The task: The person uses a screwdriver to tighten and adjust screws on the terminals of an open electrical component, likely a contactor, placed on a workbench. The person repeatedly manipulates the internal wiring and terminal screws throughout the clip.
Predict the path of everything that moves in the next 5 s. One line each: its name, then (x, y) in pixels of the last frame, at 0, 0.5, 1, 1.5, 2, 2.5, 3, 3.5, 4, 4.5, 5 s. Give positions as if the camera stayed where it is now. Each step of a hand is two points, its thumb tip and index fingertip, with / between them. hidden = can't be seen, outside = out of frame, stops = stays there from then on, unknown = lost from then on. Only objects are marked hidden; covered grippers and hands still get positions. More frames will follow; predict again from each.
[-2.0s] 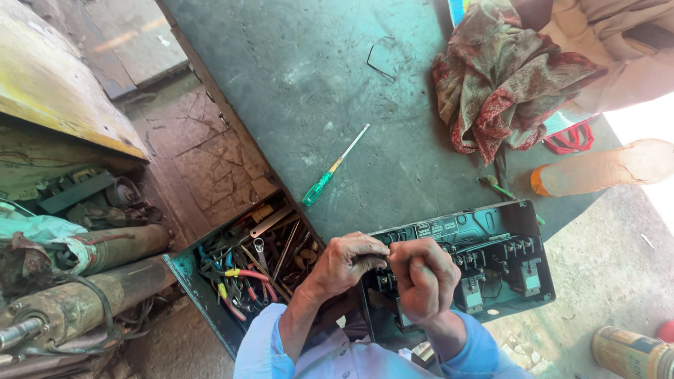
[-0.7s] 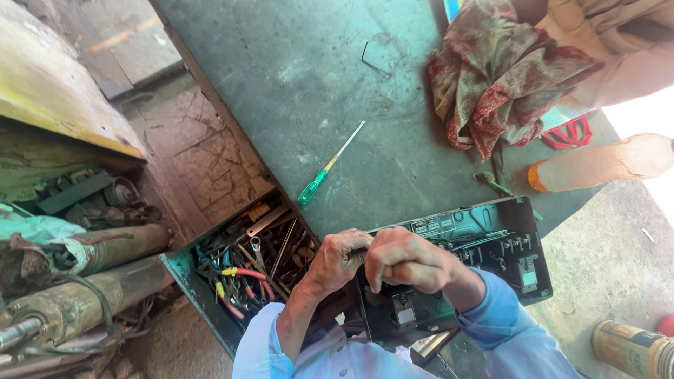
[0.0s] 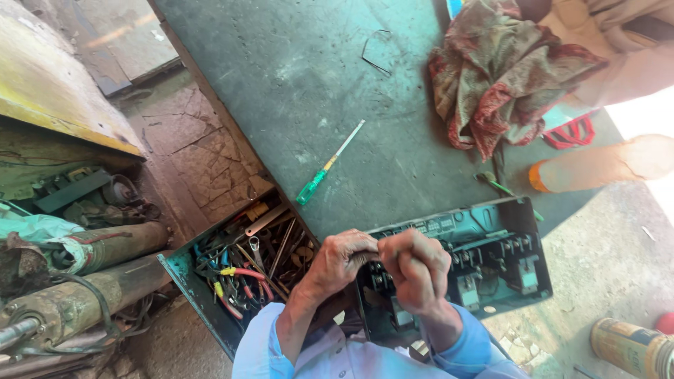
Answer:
green-handled screwdriver with orange-sleeved shaft: hidden hidden hidden hidden hidden (485, 270) (485, 264) (484, 261) (481, 258) stops
left hand: (374, 258)/(377, 251) (372, 256)/(376, 248) (369, 258)/(377, 253) (372, 257)/(377, 249) (373, 261)/(378, 254) (369, 242)/(377, 234) (377, 242)/(389, 238) (373, 237)/(378, 237) stops
right hand: (404, 256)/(388, 259) (393, 279)/(388, 288) (392, 269)/(383, 276) (395, 280)/(384, 287) (399, 266)/(386, 271) (532, 264)/(510, 267) (527, 257)/(507, 259) (524, 253)/(504, 255) stops

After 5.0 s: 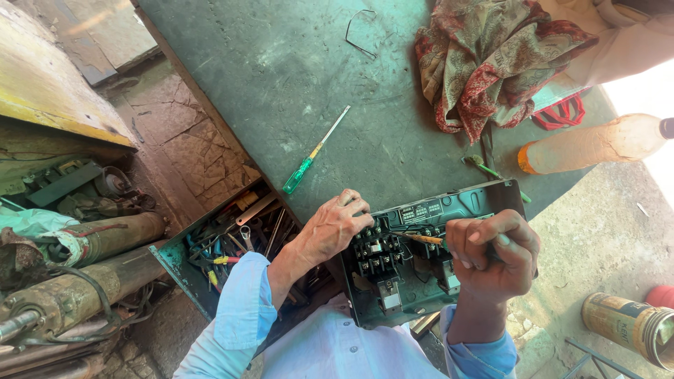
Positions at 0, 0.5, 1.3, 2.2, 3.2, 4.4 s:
green-handled screwdriver with orange-sleeved shaft: (459, 244) (426, 241) (413, 245) (408, 247) (401, 242) (403, 237)
right hand: (504, 239)/(483, 241) (470, 234)/(449, 234) (450, 241)/(432, 231) (447, 245)/(429, 232) (416, 229)/(417, 215) (404, 235)/(405, 217)

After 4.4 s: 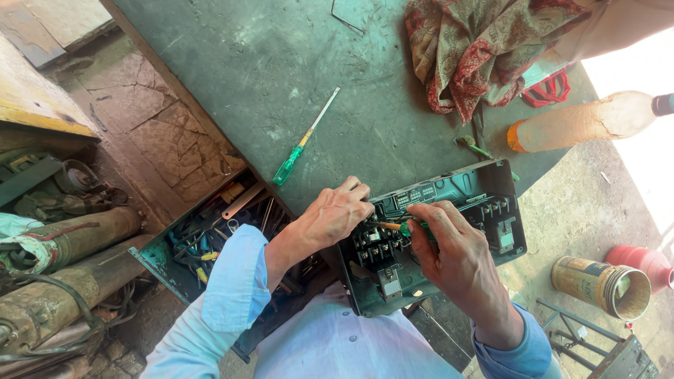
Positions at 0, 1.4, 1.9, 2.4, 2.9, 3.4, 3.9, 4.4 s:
right hand: (411, 226)/(412, 209) (407, 238)/(405, 218) (406, 241)/(408, 207) (406, 242)/(411, 207) (397, 231)/(417, 194) (393, 238)/(403, 205) (406, 244)/(410, 206) (392, 238)/(411, 201)

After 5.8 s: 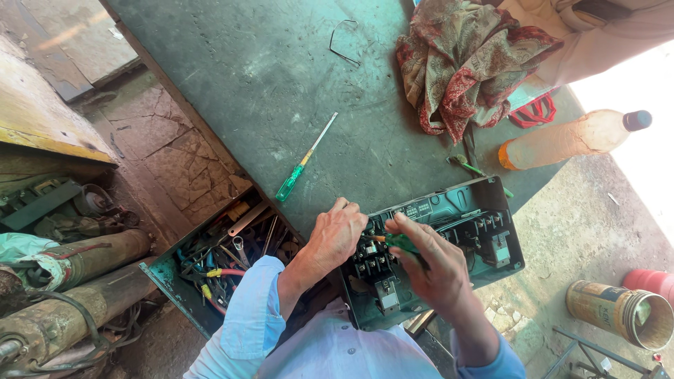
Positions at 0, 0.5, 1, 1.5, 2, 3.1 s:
left hand: (357, 230)/(358, 228) (357, 230)/(359, 232) (354, 238)/(361, 232) (366, 245)/(374, 232) (367, 244)/(371, 233) (371, 240)/(372, 231)
right hand: (394, 249)/(399, 218) (402, 256)/(400, 226) (400, 250)/(410, 219) (396, 240)/(407, 218) (390, 272)/(382, 276) (400, 251)/(391, 262)

